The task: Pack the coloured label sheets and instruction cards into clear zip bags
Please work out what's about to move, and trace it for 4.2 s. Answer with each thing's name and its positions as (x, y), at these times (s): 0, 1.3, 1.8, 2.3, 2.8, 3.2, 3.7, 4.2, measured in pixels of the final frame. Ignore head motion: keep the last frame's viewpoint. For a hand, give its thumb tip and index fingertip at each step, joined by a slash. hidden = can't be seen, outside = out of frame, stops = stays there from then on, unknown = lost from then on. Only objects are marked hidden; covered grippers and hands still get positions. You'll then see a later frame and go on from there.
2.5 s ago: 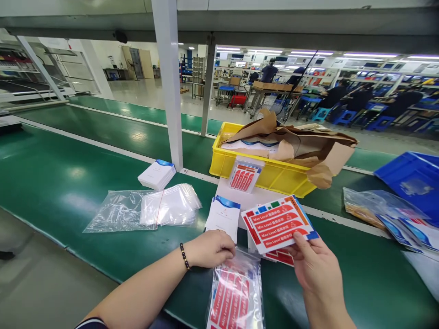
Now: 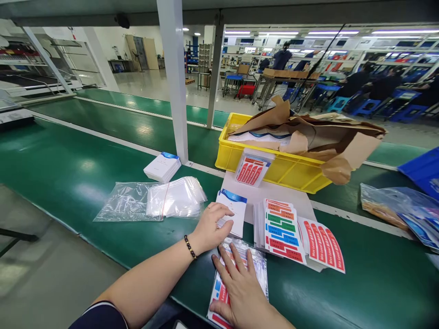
clear zip bag: (238, 285) (245, 301) hidden hidden hidden hidden hidden hidden
clear zip bag: hidden (233, 243) (246, 272) (247, 264) (254, 272) (253, 275) (253, 272) (251, 281)
left hand: (230, 220)/(236, 216) (217, 235)/(214, 240) (238, 254)/(230, 260) (254, 247)/(241, 255) (249, 255)/(237, 265) (253, 254)/(239, 264) (255, 270)/(239, 280) (257, 271)/(238, 282)
right hand: (213, 304)/(212, 258) (250, 244)/(233, 233) (250, 259)/(244, 239) (244, 267)/(242, 241) (254, 262)/(253, 273) (253, 262)/(257, 272) (244, 278)/(252, 289) (243, 277)/(236, 284)

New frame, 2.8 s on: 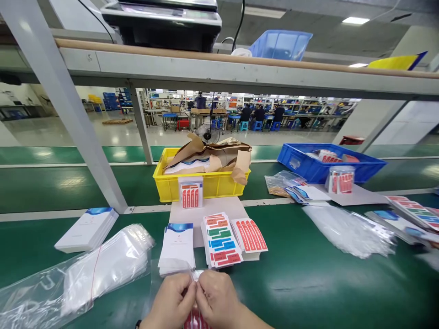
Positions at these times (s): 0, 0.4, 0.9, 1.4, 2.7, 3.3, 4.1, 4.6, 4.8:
clear zip bag: (195, 297) (192, 302) (194, 298) (192, 310) (195, 311) (184, 310) (182, 318) (180, 326) (180, 328)
left hand: (195, 281)/(186, 300) (195, 277)/(186, 299) (199, 294)/(189, 318) (200, 294)/(189, 321) (197, 287)/(185, 316) (185, 264)/(184, 279) (186, 294)/(192, 296) (190, 321)/(197, 320) outside/(197, 326)
right hand: (200, 286)/(202, 298) (198, 286)/(203, 295) (193, 311)/(201, 318) (189, 311)/(184, 326) (195, 284)/(203, 303) (198, 286)/(189, 283) (180, 248)/(179, 234) (173, 259)/(175, 235) (178, 269)/(174, 256)

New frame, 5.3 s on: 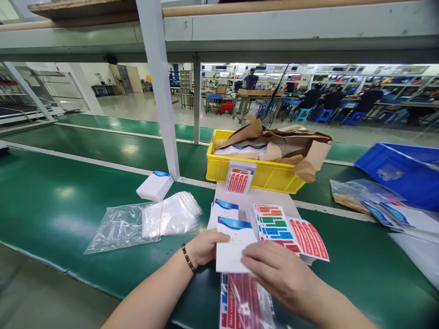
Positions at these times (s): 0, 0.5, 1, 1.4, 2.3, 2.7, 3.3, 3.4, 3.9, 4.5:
clear zip bag: (247, 300) (247, 300) (247, 300) (247, 300) (247, 300) (247, 300) (247, 300) (247, 300) (247, 300) (249, 288)
white and blue instruction card: (235, 245) (243, 271) (246, 266) (272, 280) hidden hidden hidden hidden hidden hidden
multicoloured label sheet: (275, 228) (275, 229) (271, 253) (248, 269) (241, 262) (241, 262) (239, 255) (238, 254) (237, 227) (279, 226)
red label sheet: (309, 239) (309, 239) (309, 239) (309, 239) (306, 241) (307, 241) (323, 227) (268, 236) (239, 251) (276, 231)
left hand: (230, 235)/(243, 236) (240, 253)/(249, 253) (241, 240)/(253, 244) (252, 257)/(260, 250) (244, 250)/(250, 245) (244, 251)/(250, 246) (235, 231)/(248, 237) (231, 227)/(247, 234) (243, 242)/(247, 238) (242, 252)/(241, 257)
right hand: (261, 269)/(248, 258) (277, 217)/(280, 204) (288, 226)/(284, 220) (264, 243)/(261, 233) (308, 257)/(304, 236) (314, 259)/(307, 247) (329, 249)/(323, 231) (293, 261)/(282, 245) (254, 281)/(242, 269) (287, 233)/(283, 228)

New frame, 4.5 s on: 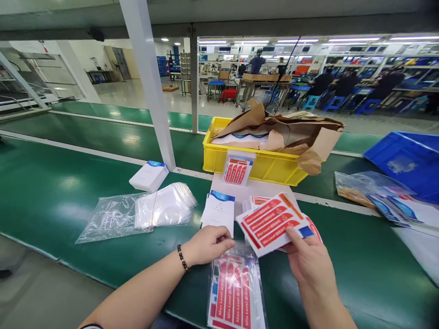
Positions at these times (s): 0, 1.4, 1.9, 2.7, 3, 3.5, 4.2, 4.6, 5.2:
clear zip bag: (237, 286) (232, 280) (230, 283) (232, 290) (229, 290) (230, 281) (238, 313) (239, 306) (244, 306)
multicoloured label sheet: (276, 219) (235, 277) (232, 280) hidden hidden hidden hidden hidden hidden
red label sheet: (272, 225) (232, 286) (230, 288) (235, 296) (232, 295) (229, 287) (238, 298) (237, 294) (242, 299)
left hand: (234, 246)/(233, 250) (239, 248)/(235, 243) (237, 246)/(235, 244) (238, 252)/(238, 256) (236, 253)/(236, 257) (215, 214)/(218, 221) outside/(225, 281) outside/(231, 287) (186, 201)/(182, 199)
right hand: (283, 228)/(279, 222) (250, 254)/(245, 244) (250, 250)/(249, 256) (246, 255)/(245, 261) (244, 255)/(240, 259) (216, 295)/(215, 253) (270, 310)/(260, 285) (237, 313)/(233, 280) (232, 296)/(230, 269)

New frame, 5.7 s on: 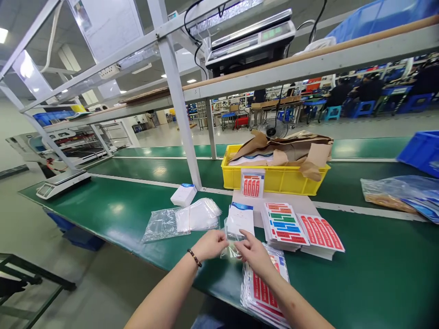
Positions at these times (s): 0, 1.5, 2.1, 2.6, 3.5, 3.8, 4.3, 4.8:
clear zip bag: (232, 245) (276, 279) (256, 248) (252, 245) (245, 242) (244, 245) (244, 256) (236, 242)
left hand: (229, 240)/(224, 245) (258, 253)/(254, 266) (262, 238)/(259, 246) (259, 243)/(253, 249) (250, 227)/(251, 235) (256, 244)/(254, 246) (265, 277)/(263, 273) (251, 238)/(264, 251)
right hand: (241, 240)/(236, 231) (262, 254)/(262, 264) (262, 241)/(260, 245) (262, 246)/(266, 256) (265, 247)/(260, 245) (273, 254)/(280, 262) (227, 225)/(230, 216) (243, 211)/(241, 211)

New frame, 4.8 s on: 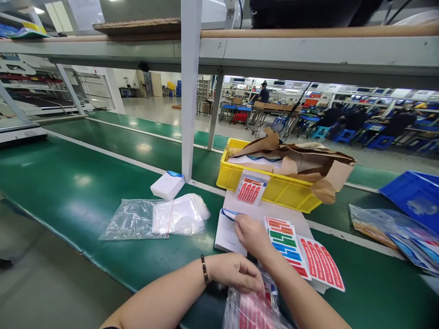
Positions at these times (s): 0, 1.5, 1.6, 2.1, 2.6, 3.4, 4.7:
clear zip bag: (250, 303) (270, 323) stops
white and blue instruction card: (231, 229) (248, 290) (247, 290) (249, 279) (252, 293) hidden hidden
multicoloured label sheet: (285, 245) (287, 246) (293, 234) (298, 238) (281, 238) (252, 260) (256, 271)
left hand: (259, 278)/(266, 291) (251, 253)/(260, 267) (251, 252)/(261, 266) (249, 246)/(258, 257) (254, 255)/(258, 268) (241, 230)/(256, 242) (259, 258)/(264, 260)
right hand: (241, 224)/(237, 222) (301, 266)/(291, 260) (307, 264)/(297, 254) (301, 265)/(294, 254) (287, 258)/(281, 256) (260, 289)/(255, 291) (331, 287)/(321, 271)

